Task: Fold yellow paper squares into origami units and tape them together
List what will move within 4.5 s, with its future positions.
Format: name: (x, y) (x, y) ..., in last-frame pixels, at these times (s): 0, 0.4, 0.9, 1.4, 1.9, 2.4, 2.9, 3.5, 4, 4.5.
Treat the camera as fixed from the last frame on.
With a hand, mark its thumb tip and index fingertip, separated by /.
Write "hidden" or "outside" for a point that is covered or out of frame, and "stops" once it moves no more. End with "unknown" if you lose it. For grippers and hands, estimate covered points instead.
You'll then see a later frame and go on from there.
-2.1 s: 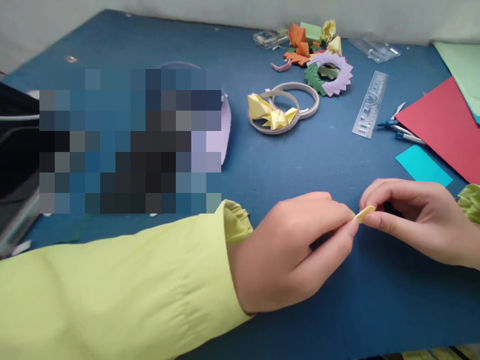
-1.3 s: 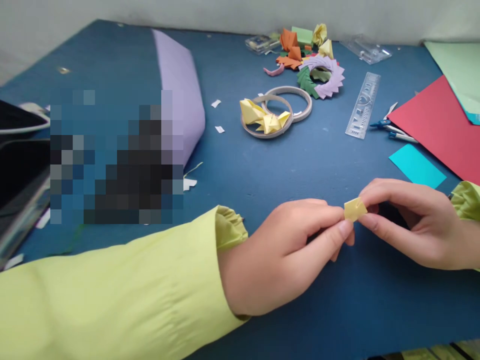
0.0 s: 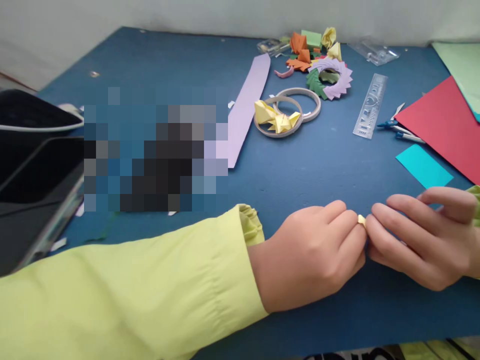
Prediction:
yellow origami unit: (361, 220) (364, 223) (360, 226) (360, 225) (364, 220) (361, 204) (357, 207) (359, 220) (368, 221) (362, 208)
left hand: (365, 239)/(345, 256) (361, 237)/(347, 262) (350, 227)/(346, 260) (356, 228)/(354, 246) (355, 227)/(351, 244) (348, 214)/(348, 236) (354, 220)/(354, 238) (356, 227)/(346, 242) (362, 233)/(360, 252) (360, 216)/(366, 248)
right hand: (368, 247)/(368, 235) (372, 253)/(368, 253) (369, 227)/(368, 225) (367, 223)/(372, 225) (367, 217)/(369, 221) (374, 218)/(368, 197) (372, 223)/(363, 217) (383, 242)/(365, 230) (384, 255)/(364, 236) (372, 241)/(366, 234)

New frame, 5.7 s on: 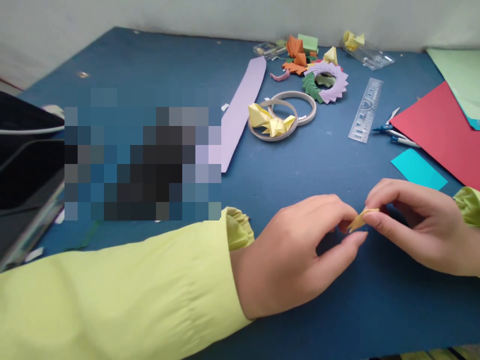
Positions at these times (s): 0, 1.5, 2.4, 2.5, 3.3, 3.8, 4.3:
yellow origami unit: (359, 220) (357, 222) (362, 216) (360, 220) (357, 223) (351, 202) (351, 195)
left hand: (355, 231)/(355, 241) (347, 231)/(339, 251) (346, 229)/(339, 254) (345, 230)/(340, 254) (346, 235)/(343, 252) (339, 201)/(333, 209) (293, 119)/(288, 118)
right hand: (365, 220)/(370, 225) (362, 223)/(364, 224) (363, 221)/(355, 209) (363, 220)/(360, 218) (361, 226)/(358, 230) (359, 206)/(353, 205) (361, 191)/(351, 186)

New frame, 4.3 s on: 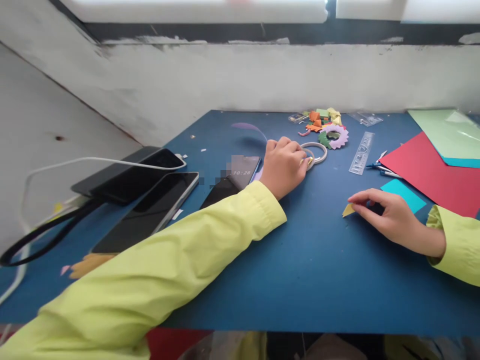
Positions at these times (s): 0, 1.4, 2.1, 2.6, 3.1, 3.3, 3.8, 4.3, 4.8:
left hand: (310, 160)/(307, 159) (341, 213)/(343, 226) (342, 221)/(349, 222) (344, 222)/(351, 223) (344, 220)/(351, 226) (344, 220)/(349, 226) (341, 218)/(346, 224) (344, 221)/(350, 229) (343, 221)/(349, 223)
right hand: (355, 206)/(349, 203) (353, 221)/(343, 208) (355, 226)/(346, 213) (355, 224)/(354, 226) (355, 224)/(353, 228) (354, 224)/(354, 227) (355, 223)/(348, 215) (354, 226)/(347, 215) (356, 227)/(347, 219)

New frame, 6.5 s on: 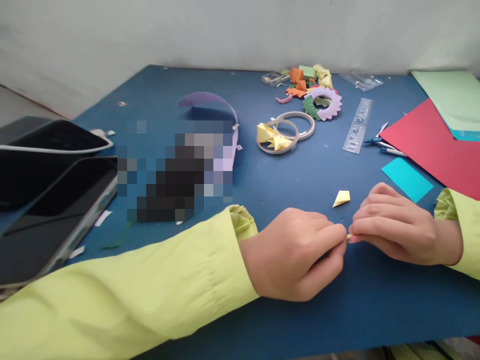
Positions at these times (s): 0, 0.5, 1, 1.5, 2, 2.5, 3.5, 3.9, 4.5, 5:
yellow origami unit: (349, 236) (348, 220) (347, 224) (350, 224) (350, 231) (348, 219) (351, 246) stops
left hand: (339, 242)/(329, 260) (346, 241)/(328, 248) (342, 236)/(335, 254) (338, 235)/(327, 255) (340, 235)/(324, 251) (335, 228)/(325, 253) (335, 234)/(325, 250) (339, 211)/(338, 198) (338, 206)/(340, 205) (337, 209)/(344, 212)
right hand: (356, 235)/(354, 235) (352, 230)/(349, 231) (357, 235)/(349, 236) (356, 234)/(349, 234) (354, 235)/(345, 234) (351, 229)/(343, 218) (352, 227)/(344, 217) (351, 208)/(347, 205) (352, 209)/(343, 198) (355, 210)/(350, 207)

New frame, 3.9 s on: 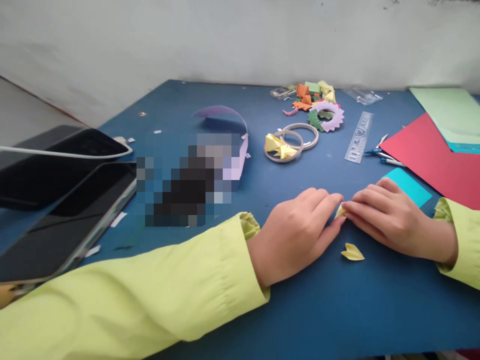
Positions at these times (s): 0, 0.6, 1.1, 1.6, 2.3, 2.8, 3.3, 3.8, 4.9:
yellow origami unit: (341, 211) (348, 208) (347, 213) (351, 215) (352, 215) (350, 218) (347, 217) (345, 217) (349, 215)
thin white tape roll: (300, 137) (300, 137) (300, 137) (300, 137) (300, 137) (300, 137) (300, 137) (300, 137) (353, 156)
left hand: (341, 217)/(339, 205) (340, 212)/(342, 212) (339, 216)/(346, 219) (338, 228)/(343, 216) (339, 225)/(344, 216) (340, 226)/(343, 221) (340, 233)/(340, 241) (335, 212)/(331, 218) (347, 175)/(349, 181)
right hand: (352, 215)/(349, 212) (353, 216)/(345, 206) (356, 217)/(352, 214) (356, 224)/(346, 210) (356, 219)/(350, 216) (356, 220)/(351, 222) (355, 230)/(349, 232) (352, 223)/(359, 229) (369, 179)/(361, 161)

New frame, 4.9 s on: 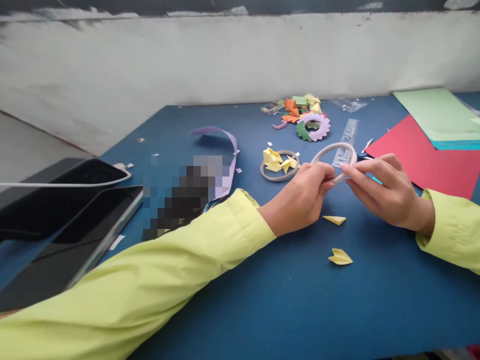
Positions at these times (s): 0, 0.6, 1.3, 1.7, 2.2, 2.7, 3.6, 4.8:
thin white tape roll: (334, 163) (329, 177) (327, 178) (314, 170) (310, 177) stops
small piece of white tape: hidden hidden hidden (342, 224) (330, 181) (332, 189) (328, 194) (326, 195)
left hand: (331, 182)/(334, 187) (339, 192)/(342, 198) (342, 193)/(338, 200) (321, 170)/(314, 190) (319, 183)/(325, 202) (329, 194)/(332, 210) (328, 199)/(333, 212) (324, 195)/(328, 206)
right hand: (354, 184)/(340, 167) (354, 193)/(345, 189) (355, 192)/(346, 192) (354, 229)/(343, 232) (358, 181)/(331, 183) (356, 188)/(328, 192) stops

